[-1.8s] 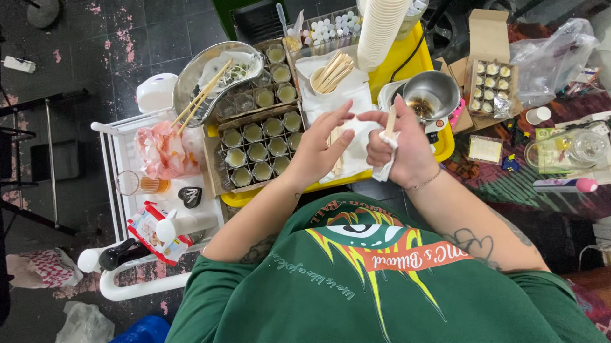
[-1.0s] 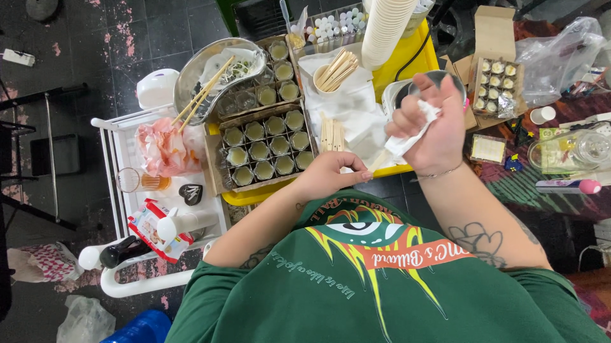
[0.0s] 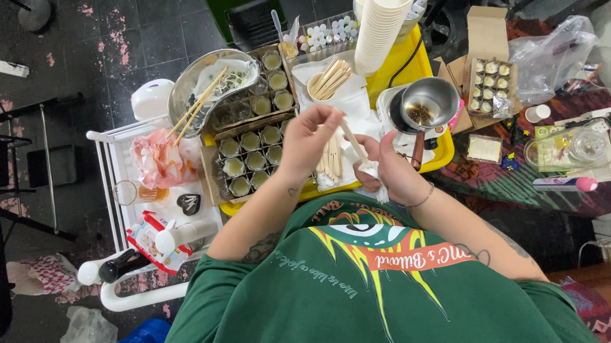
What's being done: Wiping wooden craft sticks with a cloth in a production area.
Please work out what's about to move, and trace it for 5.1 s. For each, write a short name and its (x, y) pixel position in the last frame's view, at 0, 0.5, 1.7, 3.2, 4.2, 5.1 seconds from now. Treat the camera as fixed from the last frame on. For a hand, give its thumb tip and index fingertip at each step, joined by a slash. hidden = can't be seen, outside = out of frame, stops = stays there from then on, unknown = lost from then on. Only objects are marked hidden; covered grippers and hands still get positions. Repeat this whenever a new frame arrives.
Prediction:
white wiping cloth: (373, 176) (391, 169) (390, 177) (388, 179) (376, 176) (380, 158)
wooden craft stick: (353, 142) (335, 151) (338, 149) (338, 149) (338, 149) hidden
wooden craft stick: hidden hidden hidden (331, 81) (342, 102) hidden
left hand: (337, 118)/(340, 117) (332, 136)/(329, 129) (328, 92)/(339, 66) (330, 70)/(326, 67) (328, 68)/(331, 69) (330, 131)/(338, 122)
right hand: (392, 127)/(343, 143) (386, 157)/(382, 134) (386, 165)/(379, 144) (383, 168)/(376, 148) (371, 166)/(363, 151) (384, 127)/(366, 122)

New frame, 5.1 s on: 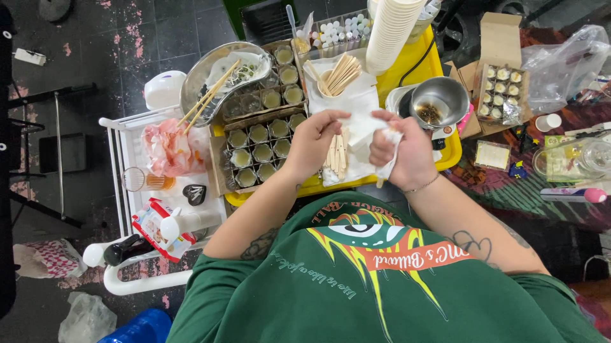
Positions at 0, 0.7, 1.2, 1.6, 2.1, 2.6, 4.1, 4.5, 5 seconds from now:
white wiping cloth: (389, 154) (402, 144) (384, 160) (392, 153) (405, 159) (403, 162) (402, 166) (395, 152) (400, 171)
wooden craft stick: hidden (410, 123) (375, 134) (363, 133) (346, 132) (341, 143) (349, 140) (348, 132) (340, 130)
left hand: (340, 125)/(347, 117) (377, 160)/(372, 153) (369, 111)/(368, 112) (353, 101)/(349, 105) (342, 104)/(335, 107) (344, 119)/(332, 111) (342, 127)/(335, 121) (326, 109)/(323, 103) (347, 145)/(349, 135)
right hand: (395, 123)/(376, 117) (456, 104)/(400, 98) (407, 119)/(364, 124) (377, 148)/(372, 141) (389, 136)/(386, 146) (393, 142)/(391, 138) (391, 148)/(385, 146) (372, 153)/(372, 145) (370, 160)/(375, 154)

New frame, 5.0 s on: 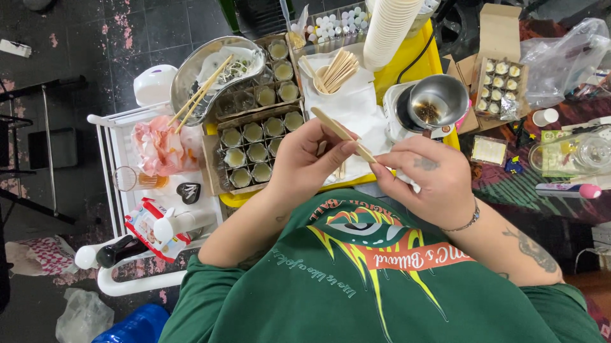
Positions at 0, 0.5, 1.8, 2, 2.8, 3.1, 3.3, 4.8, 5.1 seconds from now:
wooden craft stick: (344, 135) (350, 140) (357, 148) (357, 149) (357, 154) (361, 158) (363, 162) (342, 150) hidden
left hand: (350, 150)/(352, 140) (357, 150)/(350, 151) (357, 154)/(356, 157) (358, 155)/(355, 158) (356, 158)/(351, 164) (360, 161)/(355, 165) (360, 163)/(356, 167) (346, 148)/(339, 144) (338, 122)/(343, 122)
right hand: (374, 165)/(379, 160) (374, 166)/(376, 157) (378, 171)/(376, 167) (379, 172)/(377, 169) (372, 178)/(372, 175) (373, 179)/(374, 174) (373, 194)/(375, 181) (414, 155)/(407, 138) (393, 166)/(392, 133)

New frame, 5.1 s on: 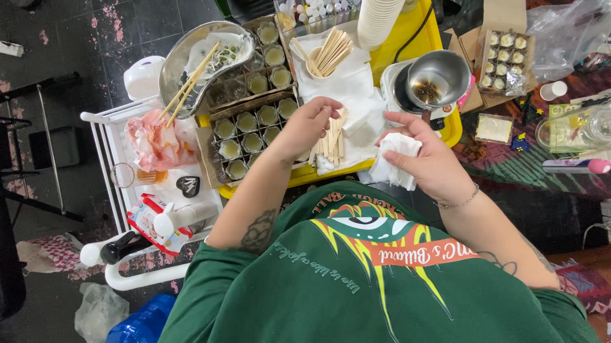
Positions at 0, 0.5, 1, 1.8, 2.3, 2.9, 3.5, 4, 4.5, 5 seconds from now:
white wiping cloth: (394, 160) (354, 164) (370, 153) (388, 151) (376, 172) (378, 164) (377, 163) (380, 164) (380, 161) (389, 156)
wooden craft stick: (349, 124) (347, 148) (363, 142) (393, 130) (361, 136) (358, 159) (346, 161) (345, 155) stops
left hand: (329, 107)/(335, 107) (349, 120)/(347, 117) (352, 122)/(356, 109) (361, 171)/(353, 159) (347, 101)/(349, 95) (345, 128)/(343, 124) (354, 130)/(344, 133) (351, 127)/(341, 131) stops
right hand: (386, 153)/(385, 117) (358, 139)/(336, 132) (377, 118)/(358, 123) (435, 101)/(367, 113) (358, 182)/(346, 167) (361, 165)/(356, 166) (352, 159)/(355, 158) (356, 165)/(355, 160) (361, 163)/(359, 159) (367, 157)/(364, 152)

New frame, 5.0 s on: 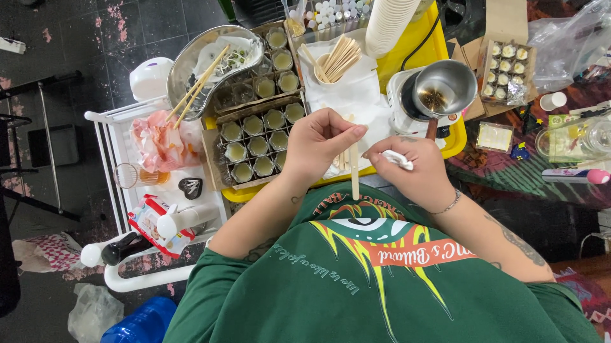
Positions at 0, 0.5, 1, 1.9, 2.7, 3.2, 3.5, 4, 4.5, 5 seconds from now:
white wiping cloth: (397, 160) (393, 166) (396, 164) (399, 179) (414, 157) (419, 160) (415, 162) (401, 145) (367, 158) (371, 163)
wooden craft stick: (353, 159) (356, 160) (361, 165) (356, 162) (329, 129) hidden hidden hidden hidden hidden
wooden craft stick: (311, 61) (311, 61) (311, 61) (311, 61) (311, 61) (326, 90) (335, 107) (350, 137) (364, 157) (351, 135)
left hand: (359, 131)/(351, 135) (360, 133)/(354, 134) (367, 136)/(359, 137) (354, 128)/(351, 129) (338, 93)/(334, 89) (313, 61)/(303, 39) (311, 61)/(295, 31) (336, 101)/(331, 95) (354, 124)/(349, 117) (337, 107)/(330, 100)
right hand: (375, 160)/(372, 156) (369, 169)/(367, 161) (376, 167)/(373, 160) (383, 180)/(384, 180) (395, 164)/(394, 151) (400, 164)/(397, 156) (398, 165)/(394, 158) (389, 133)/(375, 122) (372, 124)/(340, 145) (366, 145)/(344, 148)

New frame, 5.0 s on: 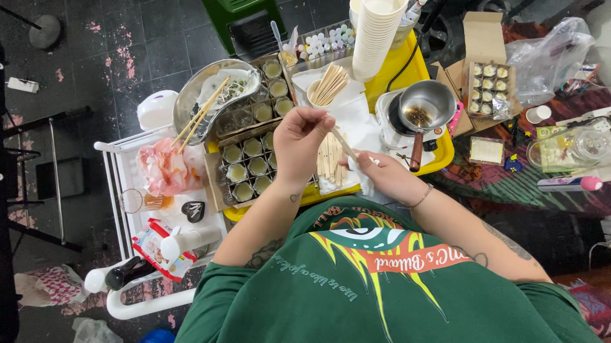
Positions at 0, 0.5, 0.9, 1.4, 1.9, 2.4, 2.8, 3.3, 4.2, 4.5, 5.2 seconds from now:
white wiping cloth: (366, 173) (361, 179) (389, 153) (387, 151) (371, 172) (388, 170) (387, 172) (390, 169) (389, 172) (388, 172) (359, 161)
wooden craft stick: (345, 147) (361, 167) (393, 134) (388, 136) (364, 153) (323, 149) hidden hidden hidden hidden hidden
small bunch of wooden craft sticks: hidden hidden hidden hidden hidden hidden hidden (333, 74) (307, 81) (302, 108) (330, 144)
left hand: (330, 122)/(324, 116) (355, 143)/(352, 138) (351, 138)/(353, 133) (369, 174)/(363, 170) (365, 148)/(362, 143) (327, 131)/(322, 133) (350, 92)/(354, 72) (340, 92)/(342, 83) (295, 67)/(288, 56) (290, 85)/(294, 77) (332, 118)/(331, 104)
right hand: (359, 156)/(340, 161) (371, 138)/(341, 166) (396, 116)/(396, 148) (422, 108)/(369, 124) (368, 145)/(352, 152) (377, 159)/(370, 154) (376, 160)/(367, 159) (377, 157)/(369, 157) (377, 158)/(368, 161) (376, 157)/(368, 160) (344, 161)/(342, 162)

